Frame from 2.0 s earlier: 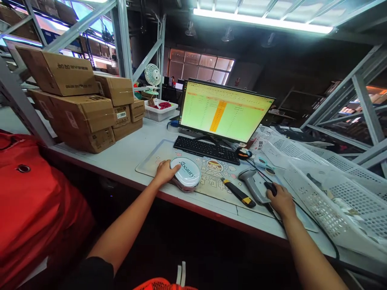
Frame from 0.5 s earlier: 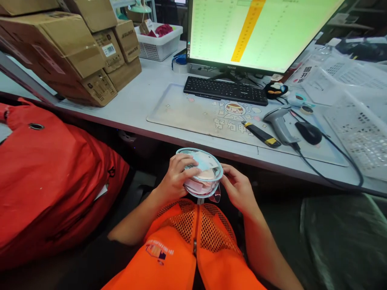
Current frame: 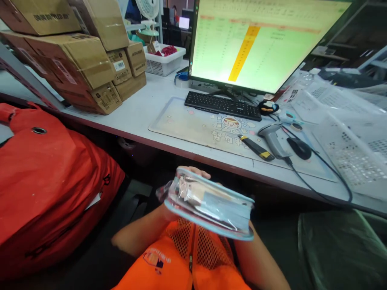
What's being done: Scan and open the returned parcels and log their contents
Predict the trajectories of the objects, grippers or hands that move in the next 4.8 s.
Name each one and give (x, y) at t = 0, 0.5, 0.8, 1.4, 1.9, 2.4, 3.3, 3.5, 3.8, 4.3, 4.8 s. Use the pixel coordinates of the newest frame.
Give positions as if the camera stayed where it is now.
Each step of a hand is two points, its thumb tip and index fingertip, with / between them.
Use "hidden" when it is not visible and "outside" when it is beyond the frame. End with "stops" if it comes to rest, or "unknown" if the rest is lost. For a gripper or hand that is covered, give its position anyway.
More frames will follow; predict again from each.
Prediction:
clear oval zip case with light blue trim: (210, 178) (224, 173) (221, 169) (203, 134) (203, 130) (210, 129) (193, 122) stops
beige adhesive bra cups: (215, 178) (232, 170) (228, 167) hidden hidden hidden (226, 156) (215, 167) (216, 177) (207, 174) (199, 173)

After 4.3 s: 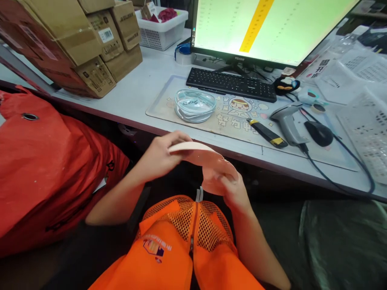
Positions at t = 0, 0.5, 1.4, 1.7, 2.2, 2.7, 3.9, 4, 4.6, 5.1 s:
clear oval zip case with light blue trim: (195, 105) (195, 105) (195, 105) (195, 105) (195, 105) (199, 106) (207, 110) (207, 116) (200, 161) (207, 194)
beige adhesive bra cups: (209, 164) (200, 163) (217, 169) (221, 165) (220, 150) (247, 125) (207, 110) (205, 115) (200, 159) (205, 192)
left hand: (192, 152)/(193, 144) (193, 134)/(183, 133) (208, 161)/(208, 155) (226, 204)/(224, 174) (219, 179)/(225, 157) (198, 119)/(198, 98) (186, 99)/(189, 99) (183, 104)/(188, 102) (179, 147)/(180, 138) (189, 178)/(192, 145)
right hand: (214, 174)/(211, 165) (214, 187)/(207, 185) (230, 160)/(218, 154) (244, 157)/(222, 145) (219, 159)/(218, 146) (256, 122)/(264, 118) (222, 110)/(220, 101) (225, 122)/(223, 104) (224, 173)/(226, 145) (244, 160)/(243, 150)

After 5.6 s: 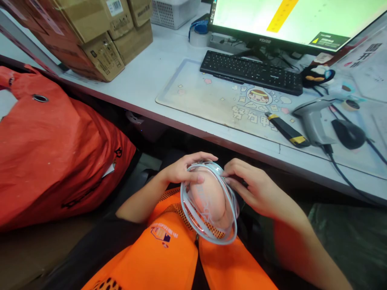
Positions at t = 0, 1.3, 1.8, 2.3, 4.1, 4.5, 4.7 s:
clear oval zip case with light blue trim: (210, 201) (221, 114) (235, 111) (234, 104) (235, 113) stops
beige adhesive bra cups: (210, 198) (220, 115) (233, 111) (233, 102) (235, 110) stops
left hand: (205, 181)/(216, 160) (209, 114)/(208, 100) (223, 104)/(221, 105) (236, 86)/(222, 102) (230, 78)/(226, 66) stops
right hand: (227, 178)/(222, 180) (253, 128)/(250, 136) (244, 144)/(239, 149) (344, 127)/(352, 122) (347, 128)/(351, 122) (346, 127)/(347, 122) (347, 126)/(347, 121)

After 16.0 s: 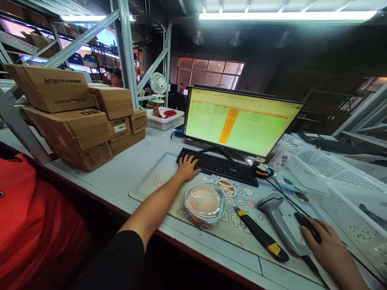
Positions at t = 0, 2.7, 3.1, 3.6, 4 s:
black computer mouse: (308, 227) (317, 251) (317, 251) (314, 229) (308, 230)
right hand: (301, 224)/(298, 215) (217, 219)/(219, 215) (222, 222)/(221, 218) (308, 219)/(313, 215) (299, 224)/(299, 213)

